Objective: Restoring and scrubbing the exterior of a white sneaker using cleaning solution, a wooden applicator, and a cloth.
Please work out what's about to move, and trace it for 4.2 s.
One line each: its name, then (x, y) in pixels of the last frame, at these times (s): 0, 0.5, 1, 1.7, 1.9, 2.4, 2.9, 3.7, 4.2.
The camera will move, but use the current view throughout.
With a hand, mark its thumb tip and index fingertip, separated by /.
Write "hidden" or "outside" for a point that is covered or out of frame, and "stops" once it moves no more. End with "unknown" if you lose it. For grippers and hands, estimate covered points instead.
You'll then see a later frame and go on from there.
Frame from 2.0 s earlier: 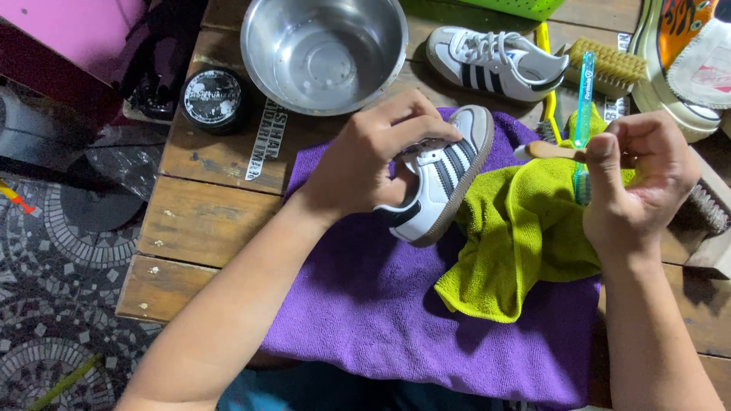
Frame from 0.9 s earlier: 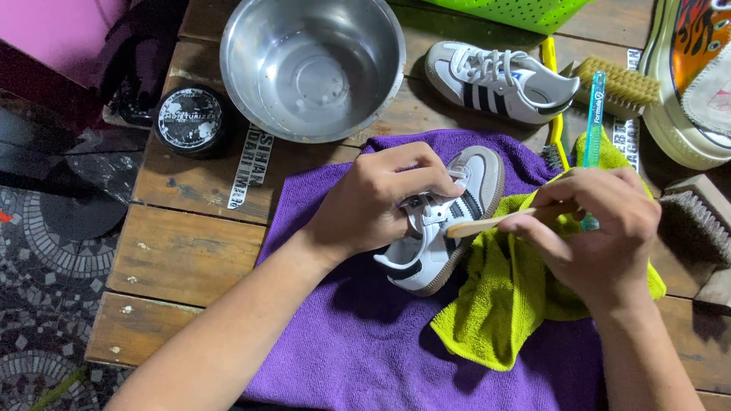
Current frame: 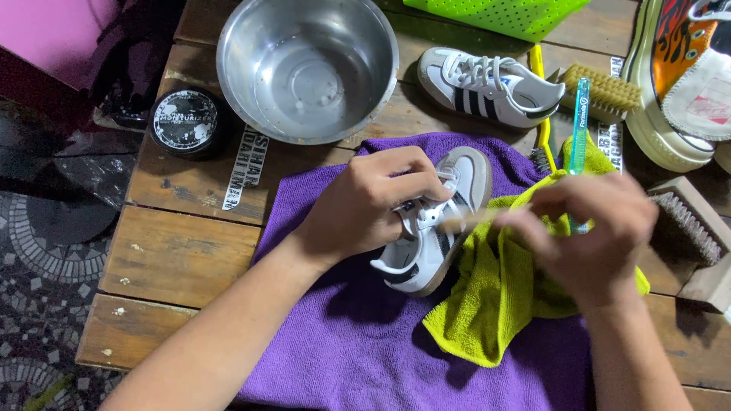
small white sneaker with black stripes: (436, 223) (437, 223) (436, 221) (439, 222) (438, 224) (437, 222) (436, 223) (419, 206) (416, 207)
wooden toothbrush: (503, 215) (493, 277) (453, 297) (460, 273) (434, 303) (424, 320) (466, 266) (480, 226) (480, 226)
left hand: (444, 203)/(442, 198) (439, 199)/(439, 198) (434, 199)/(437, 198) (434, 198)/(436, 198) (435, 199)/(434, 200) (432, 197)/(436, 199) (432, 206)/(431, 201) (388, 196)/(402, 188) (392, 192)/(403, 190)
right hand: (490, 213)/(533, 215) (482, 275)/(520, 254) (446, 274)/(492, 259) (453, 255)/(505, 247) (438, 273)/(489, 261) (419, 288)/(480, 274) (460, 243)/(520, 236) (484, 220)/(509, 210) (464, 237)/(479, 235)

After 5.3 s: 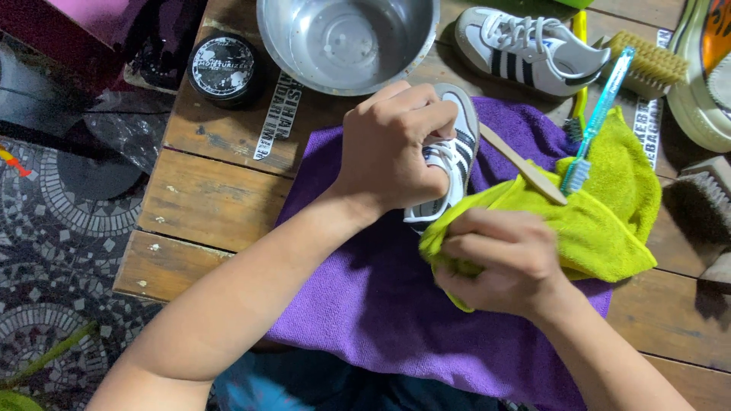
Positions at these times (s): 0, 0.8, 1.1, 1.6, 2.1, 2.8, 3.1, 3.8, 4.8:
small white sneaker with black stripes: (448, 158) (452, 165) (453, 166) (448, 167) (463, 174) (470, 174) (470, 186) (424, 195) (426, 195)
wooden toothbrush: (514, 158) (514, 158) (514, 158) (514, 158) (514, 158) (537, 123) (543, 128) (577, 136) (532, 157)
lime green microfiber cloth: (548, 223) (559, 215) (556, 215) (561, 215) (530, 230) stops
left hand: (426, 152)/(431, 145) (429, 159)/(433, 152) (431, 159)/(440, 150) (423, 160)/(440, 149) (428, 173)/(465, 162) (474, 167)/(467, 153) (465, 175)/(466, 163) (417, 173)/(448, 176) (420, 163)/(416, 169)
right hand: (437, 246)/(450, 260) (475, 189)/(481, 189) (489, 203)/(482, 197) (479, 200)/(472, 188) (649, 140)/(642, 115) (537, 170)/(533, 155) (559, 160)/(559, 148) (594, 161)/(587, 152) (510, 178)/(548, 167)

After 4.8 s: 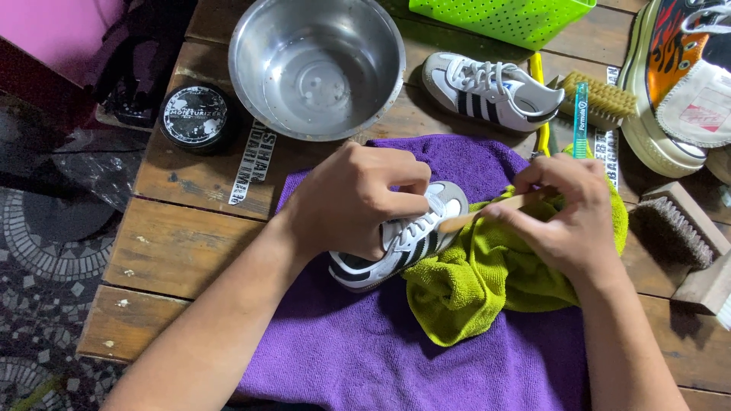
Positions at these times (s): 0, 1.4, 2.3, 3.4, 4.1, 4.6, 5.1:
wooden toothbrush: (500, 208) (512, 211) (530, 204) stops
lime green microfiber cloth: (503, 263) (503, 263) (533, 240) (521, 257) (521, 262) (530, 236) (554, 242)
left hand: (396, 206)/(392, 213) (387, 206)/(387, 212) (381, 203)/(386, 207) (393, 193)/(398, 202) (394, 200)/(395, 202) (405, 198)/(393, 204) (398, 209)/(396, 221)
right hand: (485, 212)/(520, 200) (493, 204)/(536, 200) (499, 202)/(500, 191) (399, 285)/(386, 272) (380, 313)/(383, 314) (541, 190)/(549, 184) (458, 209)/(458, 217)

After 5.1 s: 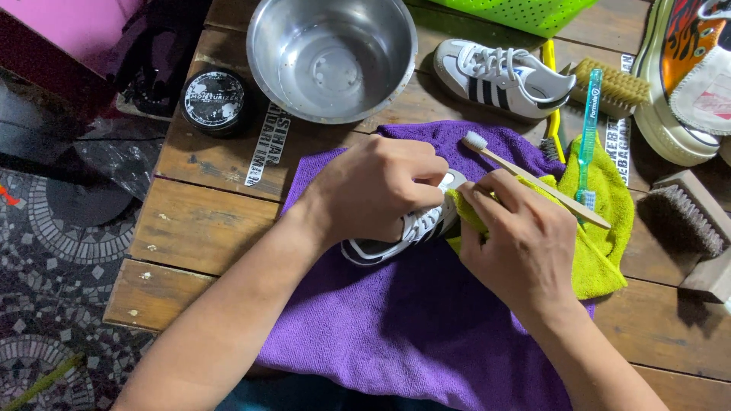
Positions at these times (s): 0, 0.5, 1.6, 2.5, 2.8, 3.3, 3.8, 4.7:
small white sneaker with black stripes: (411, 225) (416, 217) (466, 194) (426, 202) (424, 203) (424, 198) stops
wooden toothbrush: (537, 182) (537, 182) (537, 182) (520, 177) (544, 147) (492, 207) (484, 199) (468, 207)
lime green microfiber cloth: (560, 223) (530, 226) (549, 229) (501, 266) stops
left hand: (407, 190)/(405, 201) (399, 179)/(401, 197) (487, 208)/(485, 223) (406, 179)/(438, 176) (421, 188)/(437, 196) (408, 178)/(416, 181) (438, 183)/(456, 167) (440, 184)/(457, 171)
right hand: (466, 191)/(465, 200) (491, 196)/(486, 197) (496, 193)/(495, 187) (536, 192)/(546, 185) (564, 174)/(566, 161) (493, 203)/(511, 189) (479, 202)/(511, 193) (474, 204)/(498, 209)

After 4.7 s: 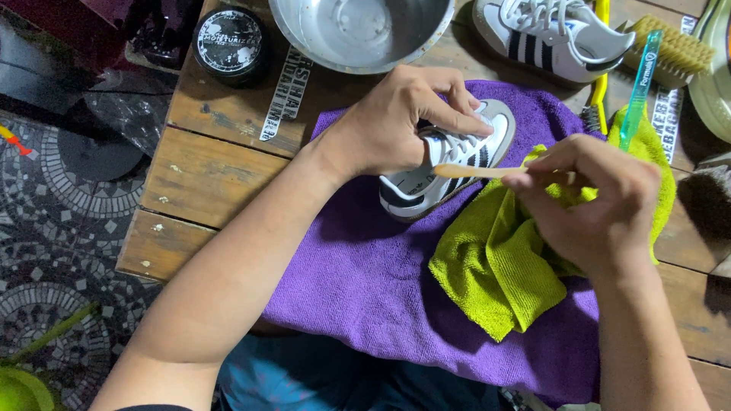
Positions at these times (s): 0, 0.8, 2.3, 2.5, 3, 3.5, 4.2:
small white sneaker with black stripes: (450, 160) (452, 164) (459, 168) (459, 166) (479, 153) (471, 149) (465, 164)
wooden toothbrush: (503, 172) (475, 192) (517, 199) (530, 181) (531, 174) (523, 160) (516, 177)
left hand: (469, 148)/(491, 133) (474, 150)/(496, 141) (473, 152)/(463, 173) (452, 156)/(454, 171) (462, 134)/(472, 135) (469, 126)/(486, 119) (467, 146)/(477, 149)
right hand: (505, 172)/(531, 179) (474, 190)/(503, 199) (513, 199)/(545, 196) (524, 179)/(562, 179) (535, 169)/(567, 181) (542, 156)/(556, 161) (532, 179)/(544, 186)

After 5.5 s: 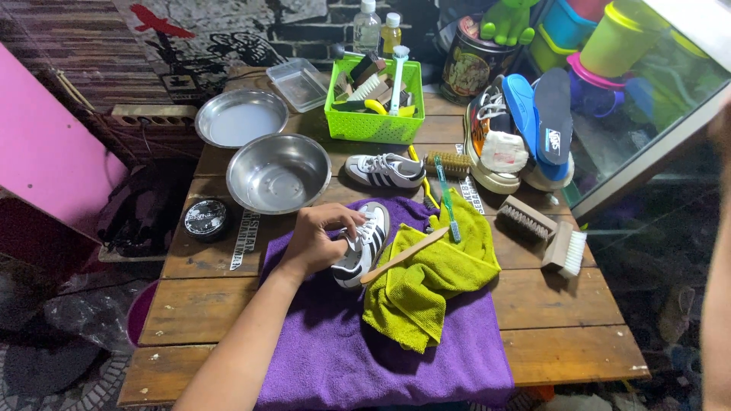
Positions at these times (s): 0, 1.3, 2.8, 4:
wooden toothbrush: (404, 255) (392, 235) (398, 243) (399, 253)
right hand: (622, 112)/(670, 101) (413, 240)/(404, 231) (406, 246)/(406, 244) (408, 248)/(406, 247)

